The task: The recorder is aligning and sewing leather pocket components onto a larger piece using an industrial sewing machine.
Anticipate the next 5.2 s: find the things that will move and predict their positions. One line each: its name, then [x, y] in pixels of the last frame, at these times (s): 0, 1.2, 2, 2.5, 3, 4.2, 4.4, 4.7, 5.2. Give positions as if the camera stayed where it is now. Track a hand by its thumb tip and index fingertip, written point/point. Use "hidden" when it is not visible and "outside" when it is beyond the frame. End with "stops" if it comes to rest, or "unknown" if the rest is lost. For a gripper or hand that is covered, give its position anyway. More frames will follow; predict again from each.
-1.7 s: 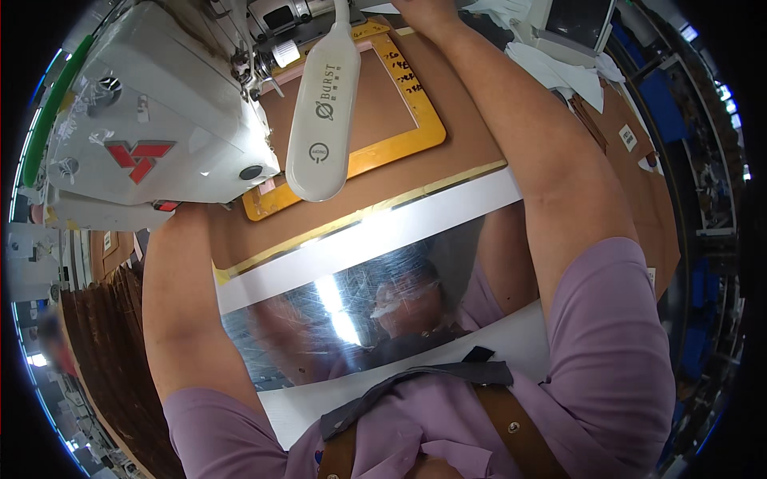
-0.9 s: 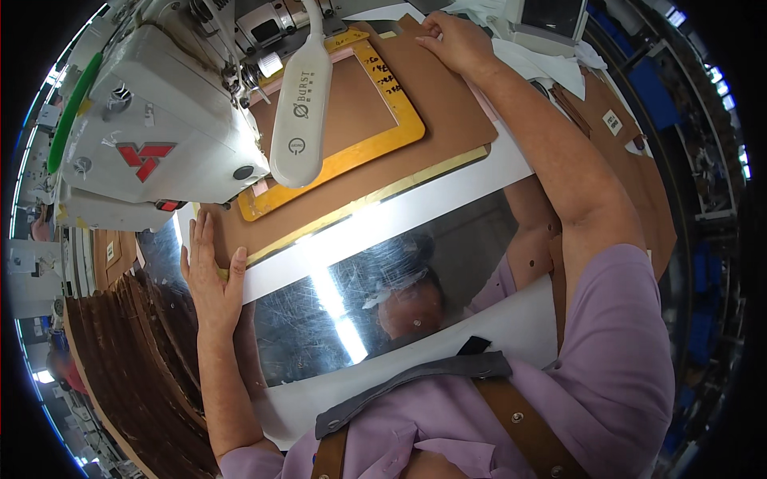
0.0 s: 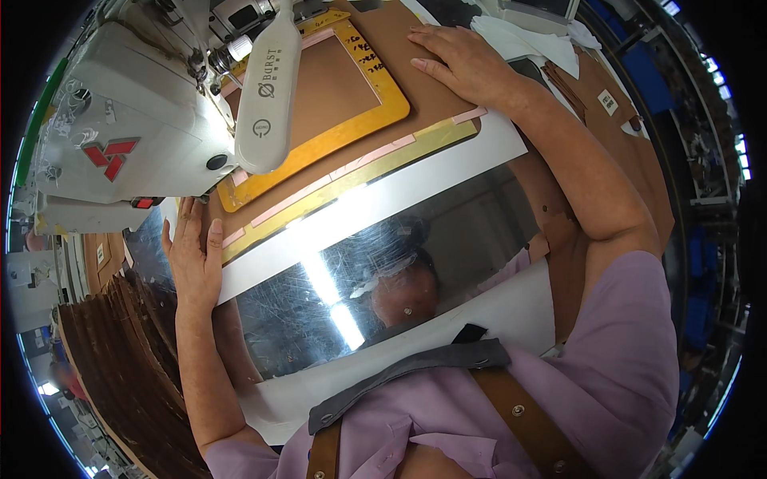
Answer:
brown pocket piece with white label: [598, 98] [598, 98] [598, 98] [598, 98] [598, 98] [589, 90] [589, 89] stops
left hand: [216, 224]/[196, 201] [249, 271]/[213, 234] [242, 274]/[208, 236] [237, 272]/[206, 236] unknown
right hand: [417, 62]/[411, 34] [475, 150]/[455, 106] [469, 151]/[464, 101] [467, 153]/[468, 104] [475, 147]/[473, 103] [573, 95]/[575, 96] stops

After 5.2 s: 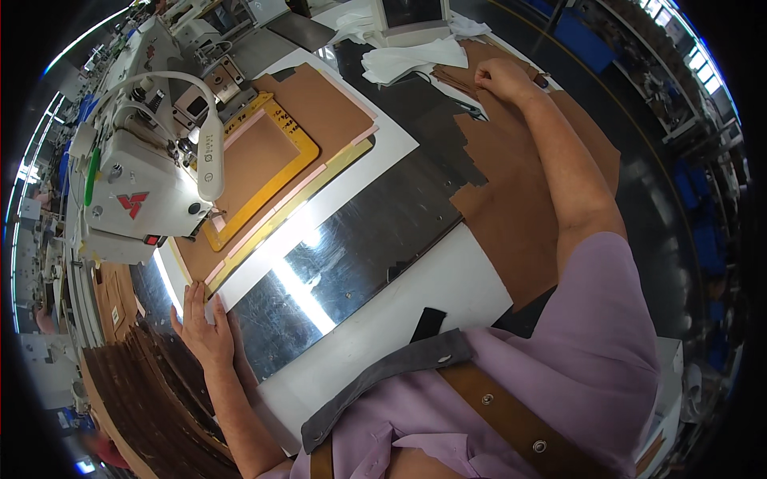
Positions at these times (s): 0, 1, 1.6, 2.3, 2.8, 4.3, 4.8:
brown pocket piece with white label: [484, 67] [485, 66] [428, 133] [306, 202] [238, 177] [244, 191] [240, 191]
left hand: [213, 300]/[200, 284] [212, 299]/[199, 285] [323, 287]/[299, 246] [301, 259]/[285, 233] [253, 227]/[247, 218] [185, 183]/[185, 184] [200, 176]/[197, 179]
right hand: [474, 82]/[479, 80] [480, 83]/[480, 80] [404, 125]/[400, 122] [265, 171]/[272, 166] [209, 171]/[208, 170] [205, 166]/[199, 163] [208, 164]/[203, 160]

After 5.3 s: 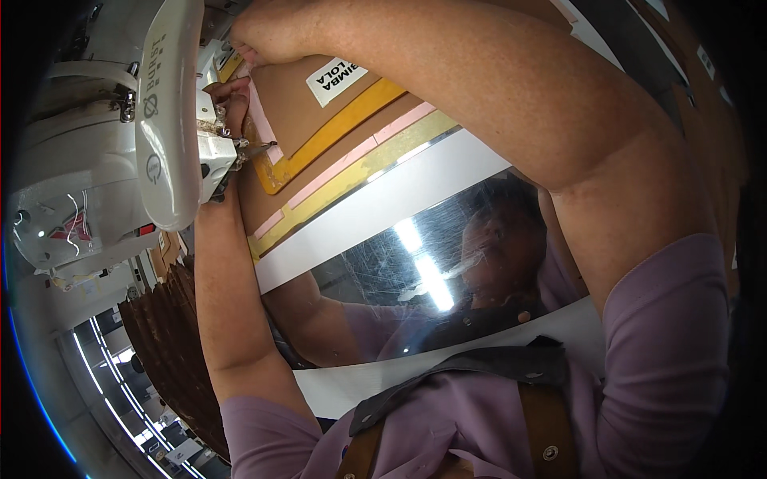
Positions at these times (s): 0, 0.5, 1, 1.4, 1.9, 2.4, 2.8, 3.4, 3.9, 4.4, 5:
brown pocket piece with white label: [307, 96] [304, 94] [303, 93] [302, 95] [316, 88] [310, 81] [303, 90] [302, 103] [311, 107] [331, 82] [329, 82]
left hand: [246, 91]/[240, 78] [252, 95]/[252, 72] [244, 102]/[250, 77] [249, 97]/[251, 66] [259, 108]/[263, 75] [259, 107]/[266, 68] [235, 105]/[242, 71] [237, 176]/[231, 151] [310, 188]/[283, 144] [310, 185]/[289, 148] [369, 202]/[331, 155]
right hand: [255, 58]/[249, 51] [249, 54]/[243, 49] [248, 56]/[240, 54] [248, 54]/[239, 54] [263, 52]/[264, 48] [275, 51]/[267, 47] [264, 63]/[252, 56] [256, 94]/[248, 74] [283, 105]/[262, 81] [299, 121]/[296, 84] [286, 113]/[236, 88]

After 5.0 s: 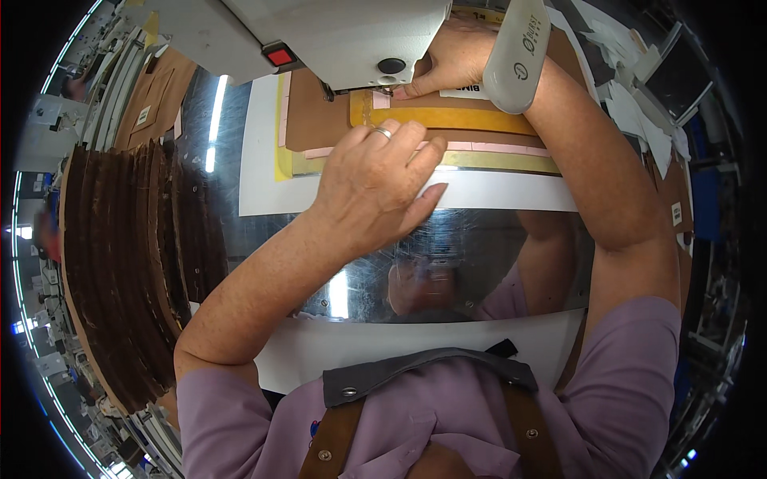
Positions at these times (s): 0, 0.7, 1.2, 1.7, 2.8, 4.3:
brown pocket piece with white label: [443, 86] [444, 82] [446, 81] [448, 74] [447, 114] [451, 165]
left hand: [431, 185]/[427, 135] [478, 189]/[444, 118] [479, 185]/[444, 124] [476, 174]/[445, 113] [439, 247]/[434, 164] unknown
right hand: [399, 81]/[371, 31] [399, 94]/[367, 52] [401, 94]/[374, 53] [403, 76]/[381, 43] [411, 76]/[404, 65] [409, 161]/[402, 120]

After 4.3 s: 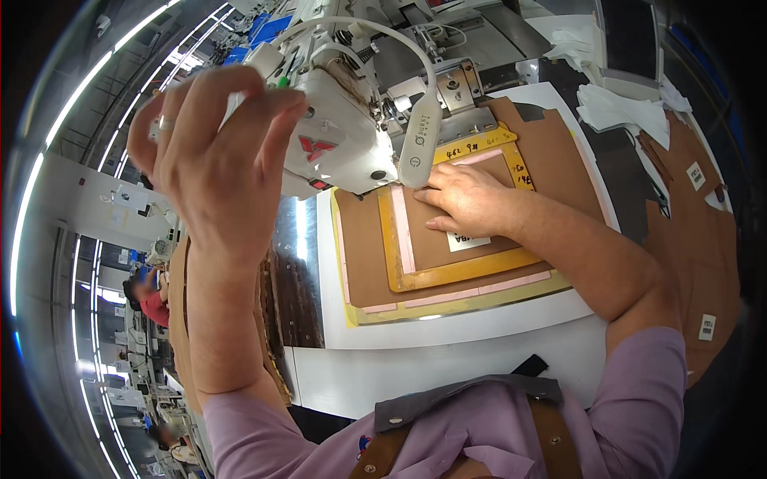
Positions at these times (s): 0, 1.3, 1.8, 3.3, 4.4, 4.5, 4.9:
thin brown sewing thread: hidden hidden [431, 230] [452, 202] [440, 228] [442, 229] [445, 217]
left hand: [289, 103]/[288, 95] [369, 239]/[367, 230] [460, 302]/[464, 299] [319, 83]/[321, 88] [338, 253]/[332, 228] [339, 262]/[332, 236] [346, 281]/[338, 260]
right hand: [429, 225]/[420, 196] [425, 226]/[419, 197] [414, 178]/[388, 174] [394, 143]/[392, 154] [373, 178]/[373, 184] [372, 186]/[371, 190] [388, 154]/[384, 154]

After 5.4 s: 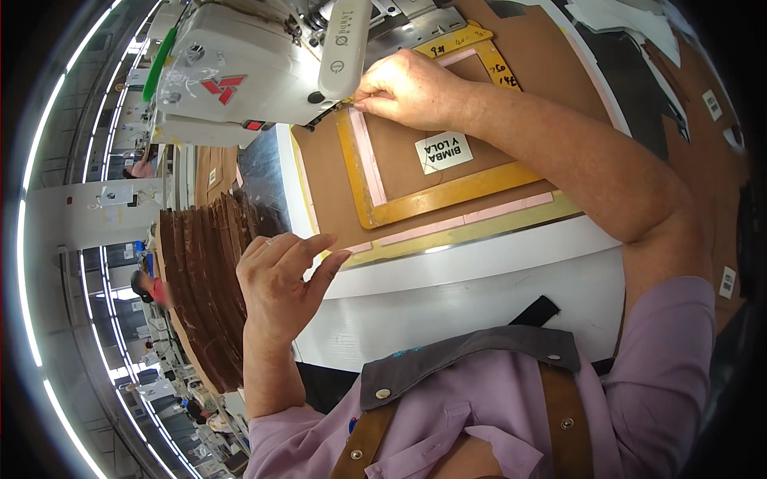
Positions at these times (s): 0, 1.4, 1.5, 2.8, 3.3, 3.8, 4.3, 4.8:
dark thread snips: hidden [658, 80] [659, 79] [469, 150] [449, 164] [435, 172] [457, 108] [477, 112]
thin brown sewing thread: [419, 146] [364, 159] [366, 154] [358, 154] [365, 154] [364, 143] [354, 148] [359, 159]
left hand: [340, 252]/[325, 239] [385, 204]/[381, 203] [384, 197]/[381, 195] [388, 189]/[386, 183] [394, 187]/[390, 180] [390, 178]/[386, 175] [380, 183]/[374, 180] [376, 321]/[381, 303]
right hand: [361, 106]/[361, 98] [650, 78]/[646, 70] [655, 79]/[648, 68] [458, 159]/[454, 135] [433, 188]/[440, 166] [415, 195]/[420, 168] [425, 121]/[437, 114] [452, 117]/[463, 112]

